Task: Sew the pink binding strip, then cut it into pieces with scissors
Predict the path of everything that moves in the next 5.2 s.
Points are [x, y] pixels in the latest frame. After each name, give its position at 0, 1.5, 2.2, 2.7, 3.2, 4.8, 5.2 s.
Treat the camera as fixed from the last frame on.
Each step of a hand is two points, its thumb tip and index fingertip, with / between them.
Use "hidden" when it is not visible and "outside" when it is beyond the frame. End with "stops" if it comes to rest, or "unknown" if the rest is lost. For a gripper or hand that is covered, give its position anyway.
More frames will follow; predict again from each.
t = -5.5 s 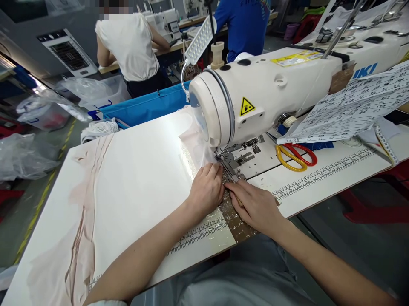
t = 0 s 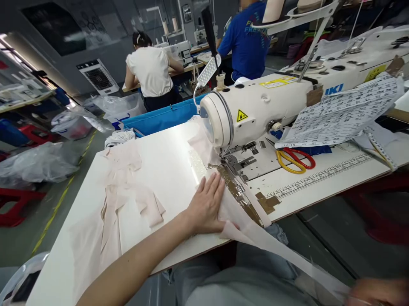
wooden-handled awl: hidden hidden hidden [318, 254] [293, 229] [292, 227] [295, 230]
pale pink fabric piece: [246, 228] [250, 212] [251, 205] [254, 201] [251, 196] [247, 196] [245, 195]
left hand: [235, 223]/[225, 179] [236, 185]/[227, 167] [245, 195]/[235, 177] [241, 192]/[234, 177] [238, 187]/[233, 175] [230, 182]/[231, 172] [232, 185]/[234, 175]

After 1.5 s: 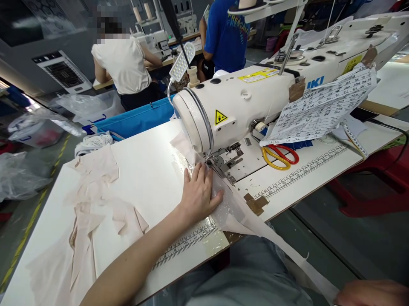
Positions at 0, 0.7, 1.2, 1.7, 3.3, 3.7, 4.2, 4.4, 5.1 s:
wooden-handled awl: hidden hidden [308, 258] [283, 234] [281, 231] [284, 234] [347, 258] [304, 252] [292, 268]
pale pink fabric piece: [240, 217] [240, 210] [242, 205] [239, 201] [235, 201] [233, 200] [230, 192] [233, 193] [242, 212]
left hand: [223, 189]/[213, 169] [233, 199]/[222, 180] [229, 197]/[221, 180] [225, 192]/[220, 178] [217, 187]/[217, 175] [219, 190]/[221, 178] [218, 186]/[217, 174] [218, 186]/[216, 174] [208, 176]/[214, 170]

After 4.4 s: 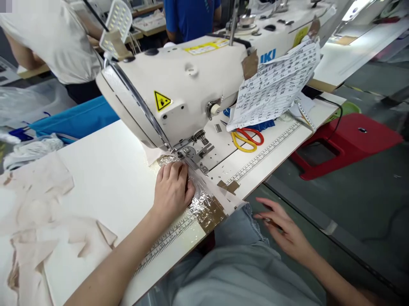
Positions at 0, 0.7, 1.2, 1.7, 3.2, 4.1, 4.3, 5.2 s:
wooden-handled awl: [271, 223] [255, 248] [208, 215] [199, 173] [195, 169] [267, 232] [263, 229] [245, 214]
pale pink fabric piece: [206, 183] [213, 202] [194, 184] [193, 187] [197, 194] [218, 195] [219, 196] [215, 194]
left hand: [190, 179]/[188, 167] [179, 171]/[186, 163] [182, 163]/[182, 165] [182, 164]/[182, 165] [178, 164]/[181, 164] [184, 183]/[192, 167] [183, 186]/[193, 168] [181, 180]/[188, 166]
right hand: [266, 219]/[255, 219] [243, 248]/[228, 254] [215, 219]/[203, 215] [208, 178]/[199, 171] [203, 178]/[196, 170] [266, 236]/[252, 229] unknown

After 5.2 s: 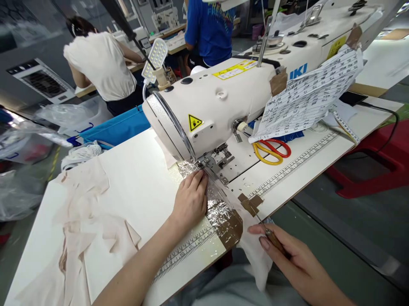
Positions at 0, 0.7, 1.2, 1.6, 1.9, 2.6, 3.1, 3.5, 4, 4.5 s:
wooden-handled awl: [271, 235] [250, 214] [241, 206] [235, 201] [232, 198] [222, 211] [230, 197] [216, 179] [214, 178] [213, 177]
pale pink fabric piece: [236, 208] [235, 212] [228, 212] [223, 211] [221, 209] [210, 211] [211, 203] [208, 196] stops
left hand: [201, 190]/[208, 176] [198, 184]/[209, 175] [198, 185]/[207, 174] [201, 187]/[208, 179] [199, 187]/[208, 178] [202, 184]/[205, 173] [197, 171]/[199, 175] stops
right hand: [260, 239]/[248, 233] [247, 215]/[234, 211] [238, 207]/[225, 203] [233, 202]/[222, 199] [231, 199]/[220, 196] [225, 213]/[209, 207] [231, 203]/[224, 195] [223, 186]/[216, 179] [222, 185]/[216, 179] [220, 185]/[213, 177]

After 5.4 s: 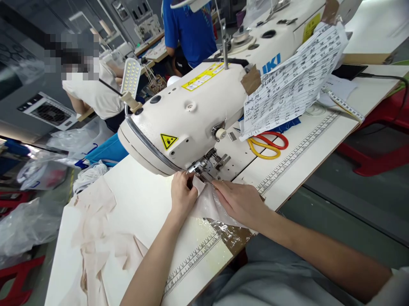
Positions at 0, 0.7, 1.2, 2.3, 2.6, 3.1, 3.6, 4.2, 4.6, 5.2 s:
wooden-handled awl: [210, 181] [210, 180] [232, 206] [250, 216] [244, 212] [236, 211] [228, 203] [230, 211] [251, 203] [255, 204]
pale pink fabric piece: [208, 203] [206, 202] [215, 215] [227, 220] [224, 217] [222, 216] [214, 208] [212, 206] [209, 195] [184, 185]
left hand: [195, 182]/[197, 179] [193, 181]/[195, 182] [193, 189]/[206, 182] [207, 197]/[206, 181] [210, 200]/[208, 182] [213, 203]/[211, 185] [208, 198]/[206, 182] [210, 200]/[210, 185] [213, 202]/[212, 186] [215, 205]/[212, 187]
right hand: [219, 191]/[212, 181] [220, 191]/[215, 184] [239, 211]/[230, 208] [257, 217]/[243, 211] [253, 216]/[240, 208] [244, 213]/[232, 206] [236, 207]/[224, 201] [236, 214]/[227, 209] [252, 207]/[242, 201] [255, 208]/[245, 201]

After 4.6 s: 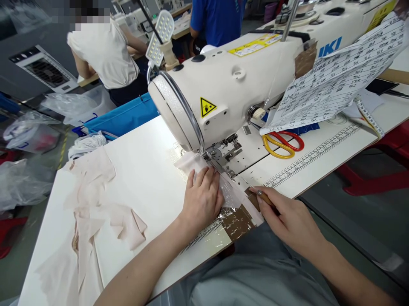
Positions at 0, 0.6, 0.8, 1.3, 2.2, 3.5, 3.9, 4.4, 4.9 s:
wooden-handled awl: [261, 195] [265, 196] [265, 196] [260, 195] [218, 179] [218, 200] [171, 204] [161, 196] [155, 201]
pale pink fabric piece: [220, 180] [196, 166] [192, 164] [187, 159] [180, 151] [155, 152] stops
pale pink fabric piece: [123, 219] [123, 219] [123, 219] [123, 219] [123, 219] [96, 240] [133, 219] [149, 222] [131, 251]
left hand: [219, 188]/[219, 174] [221, 192]/[220, 175] [222, 192]/[220, 175] [222, 191]/[219, 174] [209, 181]/[213, 168] [125, 245]/[132, 242] [178, 252]/[185, 235] [125, 225]/[124, 221] [127, 280]/[134, 284]
right hand: [262, 199]/[251, 192] [264, 200]/[253, 192] [263, 201]/[253, 192] [259, 201]/[251, 189] [223, 191]/[217, 185] [215, 210]/[211, 199] [164, 216]/[161, 208] [159, 201]/[161, 205] [145, 217]/[143, 205]

